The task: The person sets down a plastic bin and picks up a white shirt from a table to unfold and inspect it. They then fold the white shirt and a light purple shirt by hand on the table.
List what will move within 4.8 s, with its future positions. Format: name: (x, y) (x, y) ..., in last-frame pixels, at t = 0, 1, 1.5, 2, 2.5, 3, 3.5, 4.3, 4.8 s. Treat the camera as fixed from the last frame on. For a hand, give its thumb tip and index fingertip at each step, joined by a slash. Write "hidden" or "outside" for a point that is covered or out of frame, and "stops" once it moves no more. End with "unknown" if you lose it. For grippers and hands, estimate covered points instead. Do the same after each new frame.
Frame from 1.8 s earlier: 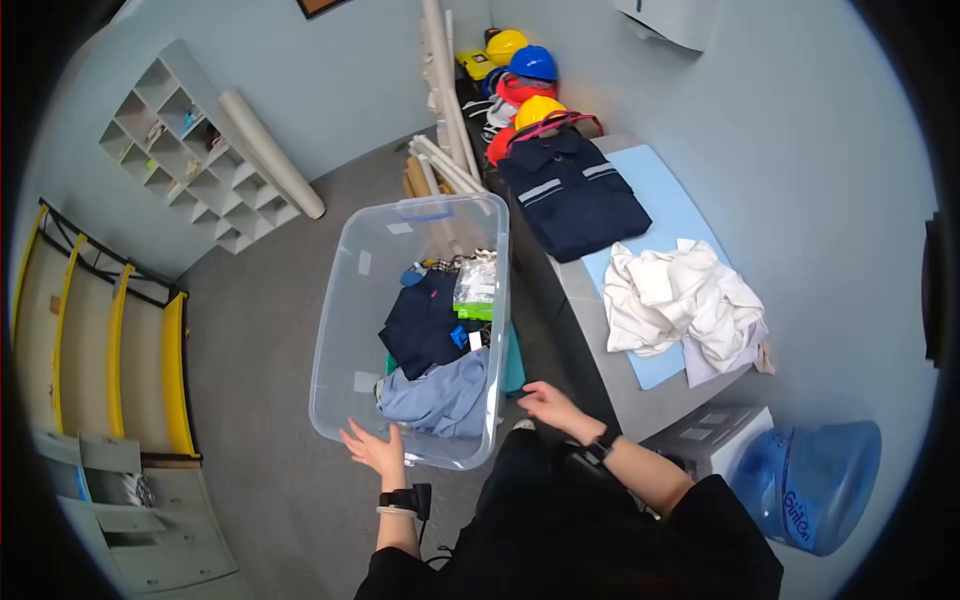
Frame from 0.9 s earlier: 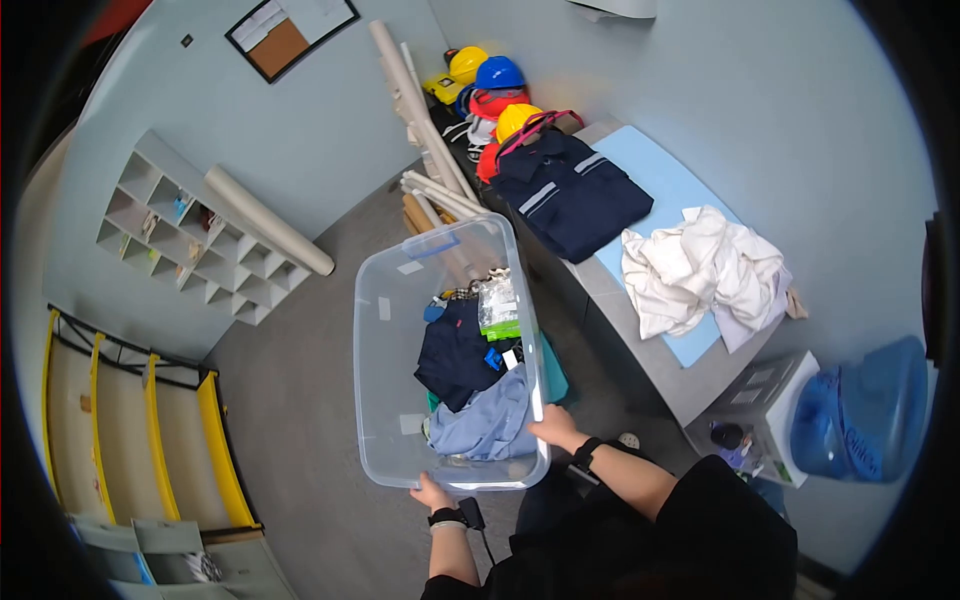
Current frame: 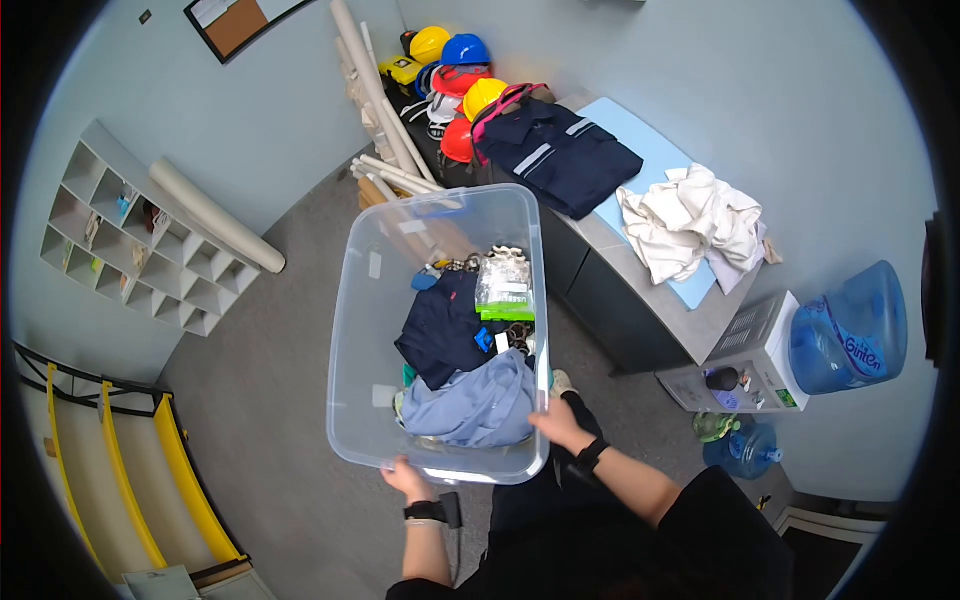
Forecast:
clear plastic storage bin: (444, 333) (434, 351) (477, 345) (460, 347) (491, 331) (482, 339) (487, 338) (588, 204) (588, 204)
left hand: (404, 458)/(392, 453) (369, 467)/(337, 459) (402, 472)/(363, 463) (402, 483)/(365, 473) (470, 481)/(422, 484) (474, 490)/(435, 507) (479, 451)/(442, 474) (710, 229)/(696, 189) (700, 217)/(695, 207)
right hand: (531, 418)/(536, 414) (472, 455)/(485, 449) (527, 449)/(531, 460) (517, 438)/(522, 445) (563, 377)/(567, 387) (555, 393)/(563, 399) (647, 364)/(644, 371) (748, 243)/(750, 240) (730, 246)/(732, 241)

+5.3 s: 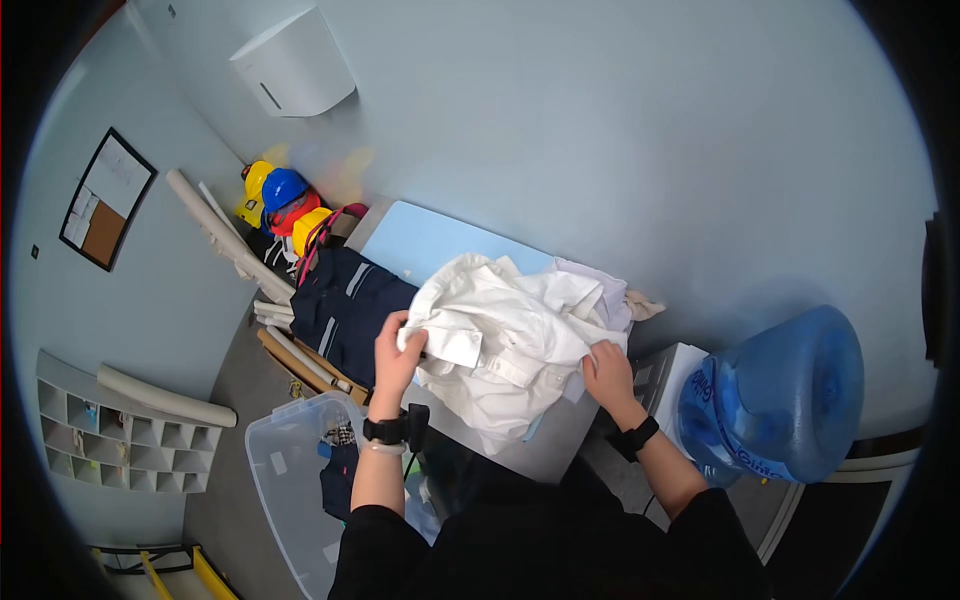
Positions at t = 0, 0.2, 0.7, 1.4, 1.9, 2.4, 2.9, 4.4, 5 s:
white collared shirt: (507, 340) (520, 350) (504, 378) (523, 345) (527, 343) (519, 254) (492, 278) (519, 380) (504, 389)
left hand: (422, 332)/(419, 323) (452, 352)/(443, 346) (506, 355)/(496, 315) (459, 298)/(473, 300) (457, 280)/(461, 286) (322, 108)/(347, 31) (276, 129)/(285, 127) (432, 346)/(431, 343) (416, 355)/(423, 349)
right hand: (588, 361)/(590, 353) (582, 402)/(589, 386) (498, 387)/(490, 350) (583, 305)/(581, 285) (604, 299)/(609, 298) (892, 151)/(849, 83) (747, 227)/(762, 228) (596, 380)/(602, 373) (557, 411)/(564, 395)

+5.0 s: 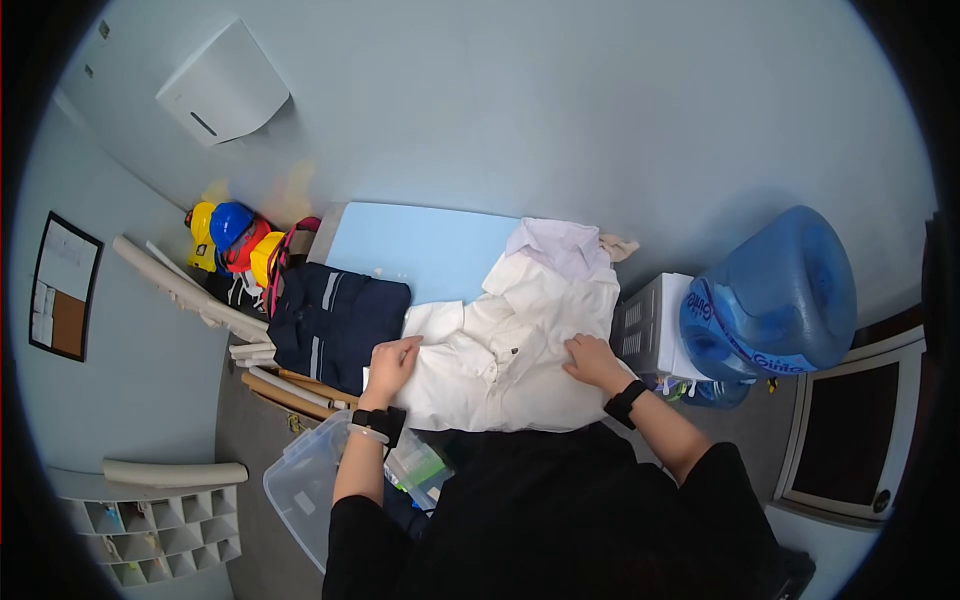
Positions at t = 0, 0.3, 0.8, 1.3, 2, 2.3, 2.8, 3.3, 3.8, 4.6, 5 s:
white collared shirt: (507, 360) (504, 361) (512, 358) (482, 307) (163, 560) hidden (489, 326) (484, 337) (491, 322) (474, 441) (480, 234)
left hand: (415, 348)/(420, 341) (415, 354)/(421, 344) (411, 377)/(405, 380) (333, 277)/(324, 282) unknown
right hand: (567, 366)/(570, 349) (570, 368)/(573, 365) (607, 354)/(606, 351) (630, 233)/(633, 233) unknown

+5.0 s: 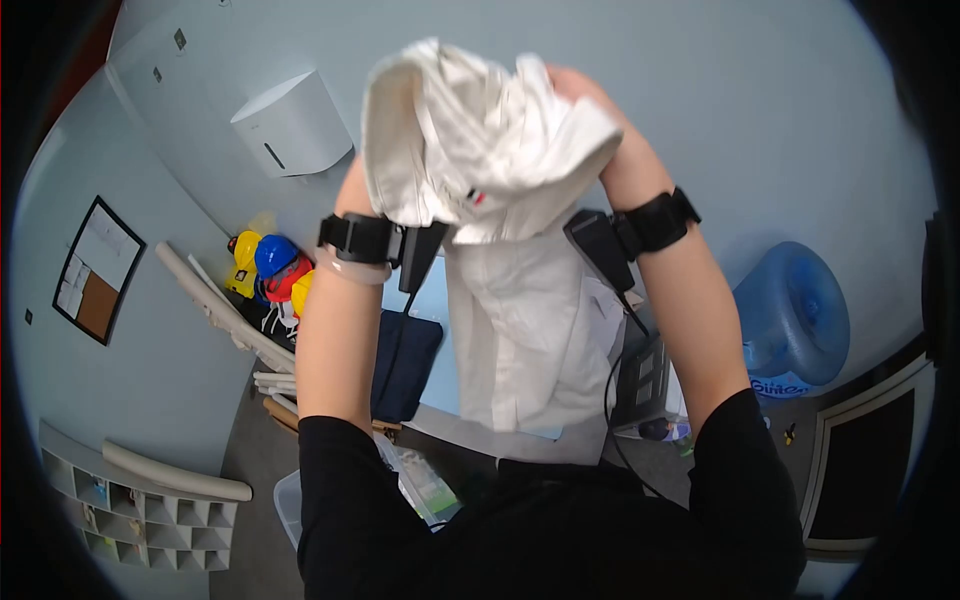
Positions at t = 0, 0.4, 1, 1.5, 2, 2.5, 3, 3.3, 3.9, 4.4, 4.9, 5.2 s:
white collared shirt: (507, 255) (492, 208) (503, 277) (467, 277) (511, 379) (509, 375) (509, 370) (495, 360) (495, 368) (518, 366) (535, 368) (523, 366)
left hand: (377, 100)/(401, 91) (317, 125)/(350, 105) (362, 93)/(401, 68) (360, 124)/(416, 117) (493, 474)/(507, 461) (532, 490)/(544, 450) (533, 482)/(552, 469) (530, 474)/(548, 463) (529, 473)/(546, 461) (535, 477)/(549, 462) (536, 471)/(549, 461) (504, 432)/(517, 428)
right hand: (532, 74)/(510, 81) (560, 39)/(525, 42) (531, 75)/(499, 86) (504, 137)/(450, 194) (506, 487)/(507, 497) (538, 465)/(537, 473) (565, 307)/(576, 312) (526, 290)/(533, 285) (507, 341)/(509, 319) (567, 444)/(550, 427) (569, 485)/(542, 453) (548, 470)/(545, 462)

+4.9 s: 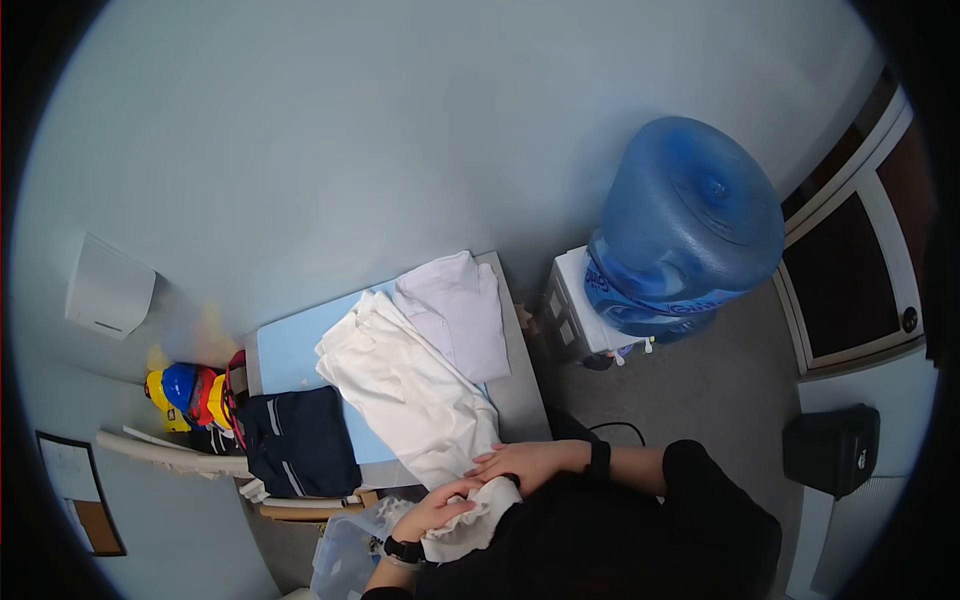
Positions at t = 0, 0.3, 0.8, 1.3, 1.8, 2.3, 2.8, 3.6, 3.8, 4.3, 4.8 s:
white collared shirt: (417, 405) (405, 408) (393, 418) (362, 424) (390, 388) (386, 390) (399, 383) (387, 390) stops
left hand: (475, 506)/(483, 488) (425, 480)/(436, 469) (451, 520)/(434, 491) (357, 463)/(354, 440) (366, 385)/(360, 386) (343, 394)/(340, 393) (360, 414)/(376, 407) (344, 416)/(349, 415) (331, 389)/(350, 383) (330, 373)/(348, 363) (322, 384)/(330, 388)
right hand: (518, 499)/(472, 484) (485, 500)/(482, 488) (496, 510)/(476, 497) (387, 427)/(381, 411) (390, 356)/(396, 335) (399, 347)/(406, 325) (418, 345)/(429, 339) (450, 382)/(461, 389) stops

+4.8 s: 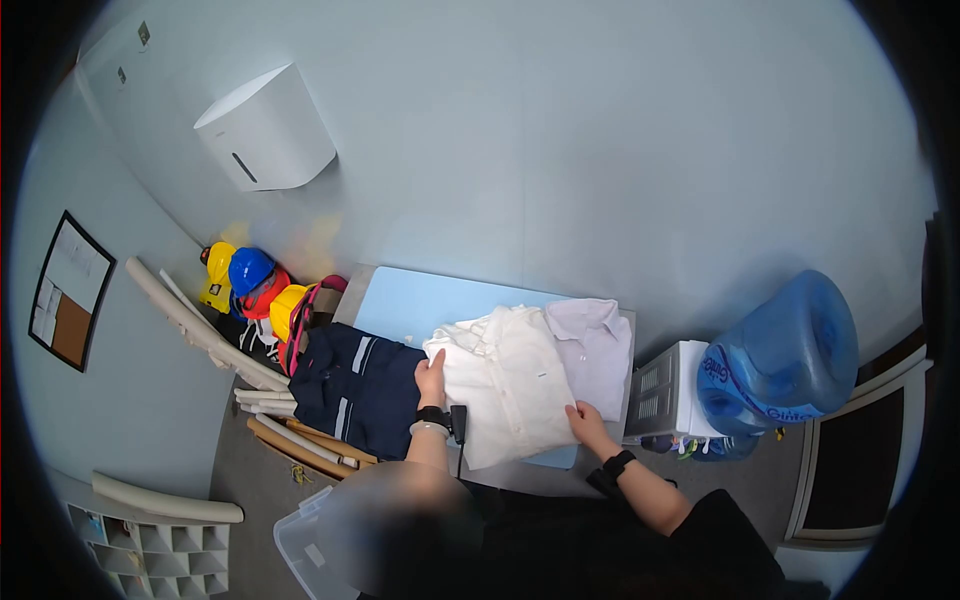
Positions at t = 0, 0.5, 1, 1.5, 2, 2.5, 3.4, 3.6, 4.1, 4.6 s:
white collared shirt: (504, 385) (507, 385) (506, 379) (508, 379) (509, 380) (506, 388) (510, 404) (507, 405) (482, 438) (483, 438)
left hand: (441, 350)/(442, 358) (444, 340)/(432, 345) (445, 324)/(446, 322) (460, 346)/(443, 343) (468, 412)/(455, 414) (464, 458)/(458, 465) (481, 444)/(474, 448) (473, 441)/(471, 442) (433, 472)/(438, 473) (439, 470)/(442, 468)
right hand: (567, 408)/(568, 413) (567, 408)/(569, 414) (563, 408)/(565, 417) (556, 398)/(555, 401) (560, 445)/(562, 442) (566, 452)/(567, 454) (560, 438)/(569, 441) (560, 434)/(566, 442) (561, 438)/(564, 406) (560, 377)/(568, 353)

